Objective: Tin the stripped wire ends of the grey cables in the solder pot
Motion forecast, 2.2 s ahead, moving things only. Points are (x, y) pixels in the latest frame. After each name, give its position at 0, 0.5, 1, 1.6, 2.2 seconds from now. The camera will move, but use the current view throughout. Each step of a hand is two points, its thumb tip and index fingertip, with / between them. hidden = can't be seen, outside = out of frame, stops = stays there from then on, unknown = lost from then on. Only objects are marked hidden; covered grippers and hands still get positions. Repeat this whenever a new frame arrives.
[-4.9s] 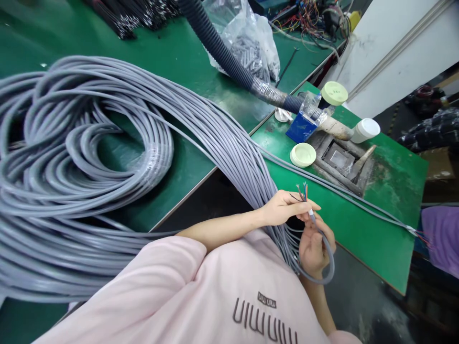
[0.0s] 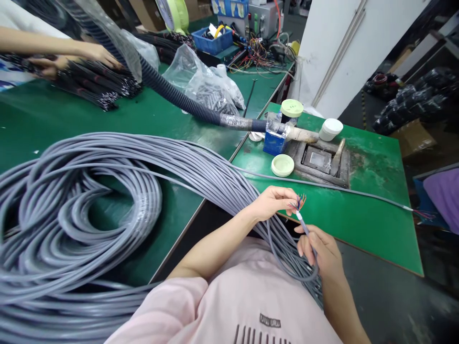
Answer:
grey cable with stripped wire ends: (306, 229) (304, 228) (301, 227) (296, 228) (293, 231)
left hand: (298, 204)/(297, 204) (293, 200)/(292, 200) (290, 200)/(290, 201) (287, 201)/(286, 203) (283, 211)/(284, 217)
right hand: (310, 233)/(297, 230) (308, 230)/(295, 228) (306, 230)/(293, 228) (301, 232)/(289, 229) (299, 233)/(286, 232)

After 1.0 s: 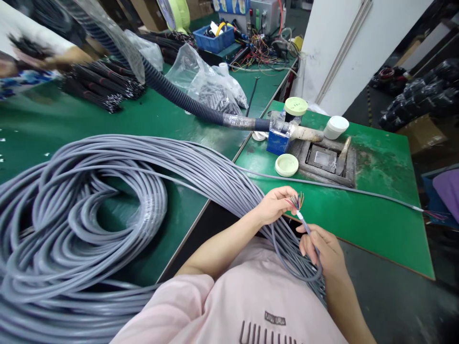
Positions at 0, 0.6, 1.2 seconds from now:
grey cable with stripped wire ends: (307, 228) (302, 230) (298, 233)
left hand: (295, 202)/(295, 202) (293, 203)/(291, 205) (288, 213)/(289, 219)

